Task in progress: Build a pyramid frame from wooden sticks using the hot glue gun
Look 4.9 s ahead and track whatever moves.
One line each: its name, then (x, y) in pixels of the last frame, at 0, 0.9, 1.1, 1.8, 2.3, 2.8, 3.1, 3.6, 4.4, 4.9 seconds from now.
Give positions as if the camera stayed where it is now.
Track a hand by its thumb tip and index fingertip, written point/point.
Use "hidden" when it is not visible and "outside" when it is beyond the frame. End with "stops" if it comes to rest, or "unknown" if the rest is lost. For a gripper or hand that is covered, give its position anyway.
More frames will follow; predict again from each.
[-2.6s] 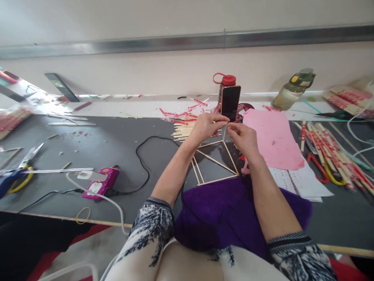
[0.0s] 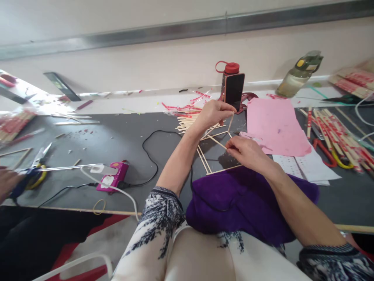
single wooden stick: (221, 145) (232, 147) (231, 148) (227, 152) (221, 151) stops
right hand: (228, 150)/(227, 150) (237, 152)/(236, 153) (236, 152)/(235, 153) (231, 156)/(229, 153) (247, 137)/(242, 135) (255, 135)/(252, 135) (254, 136)/(250, 135) (241, 122)/(237, 121) (229, 114)/(226, 115) (229, 113)/(226, 114)

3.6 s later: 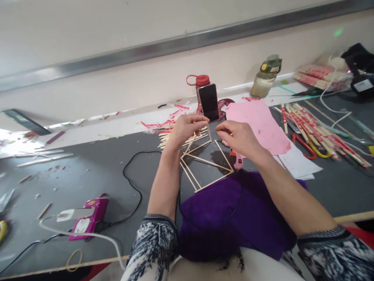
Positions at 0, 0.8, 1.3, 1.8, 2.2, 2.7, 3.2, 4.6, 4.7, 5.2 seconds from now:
pink hot glue gun: (238, 157) (238, 157) (238, 157) (238, 157) (238, 157) (238, 157) (238, 157) (238, 157) (238, 157) (234, 151)
right hand: (219, 133)/(215, 133) (207, 126)/(205, 127) (207, 126)/(205, 126) (207, 125)/(205, 126) (207, 125)/(205, 126) (207, 125)/(205, 125) (207, 125)/(205, 126) (209, 126)/(206, 127) (216, 125)/(212, 124) (234, 157)/(245, 164)

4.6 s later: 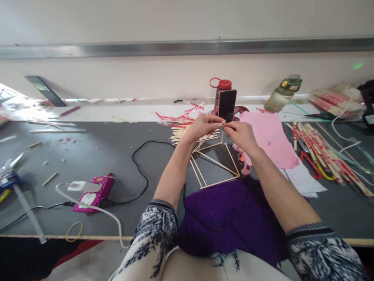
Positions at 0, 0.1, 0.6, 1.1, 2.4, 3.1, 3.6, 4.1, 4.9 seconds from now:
pink hot glue gun: (245, 159) (245, 159) (247, 154) (264, 141) (264, 139) (268, 115) (254, 128) (266, 134) (263, 119)
pink paper sheet: (268, 139) (268, 139) (268, 139) (268, 139) (262, 141) (259, 143) (268, 147) stops
right hand: (225, 127)/(221, 128) (232, 127)/(228, 126) (242, 162)/(251, 170) (265, 153)/(265, 156) (254, 145)/(258, 143) (255, 128)/(253, 121) (251, 134)/(245, 134) (259, 138)/(254, 139) (253, 131)/(247, 127)

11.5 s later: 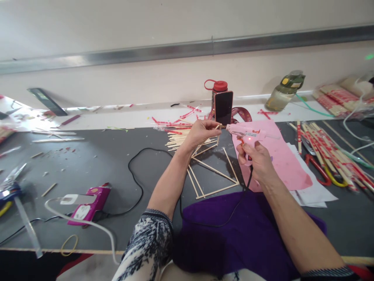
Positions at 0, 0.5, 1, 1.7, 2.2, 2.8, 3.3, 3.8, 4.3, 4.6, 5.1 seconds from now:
right hand: (243, 145)/(244, 146) (243, 145)/(240, 141) (248, 143)/(242, 136) (252, 141)/(243, 140) stops

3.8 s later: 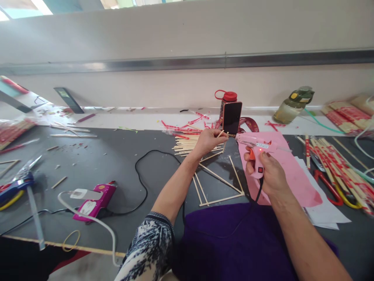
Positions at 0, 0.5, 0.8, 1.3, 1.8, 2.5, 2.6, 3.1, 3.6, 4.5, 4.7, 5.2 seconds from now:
pink hot glue gun: (258, 147) (258, 147) (259, 147) (258, 147) (260, 147) (257, 149) (257, 148) (256, 148) (262, 147) (263, 160) (262, 160) hidden
right hand: (260, 152)/(250, 151) (261, 151)/(250, 151) (261, 152)/(250, 151) (263, 151)/(250, 150) (261, 152)/(251, 152) (252, 159)/(253, 171) (251, 160)/(253, 173) (252, 159)/(252, 170) (260, 153)/(254, 155) (264, 159)/(265, 166) (268, 158)/(269, 169) (235, 144)/(233, 139)

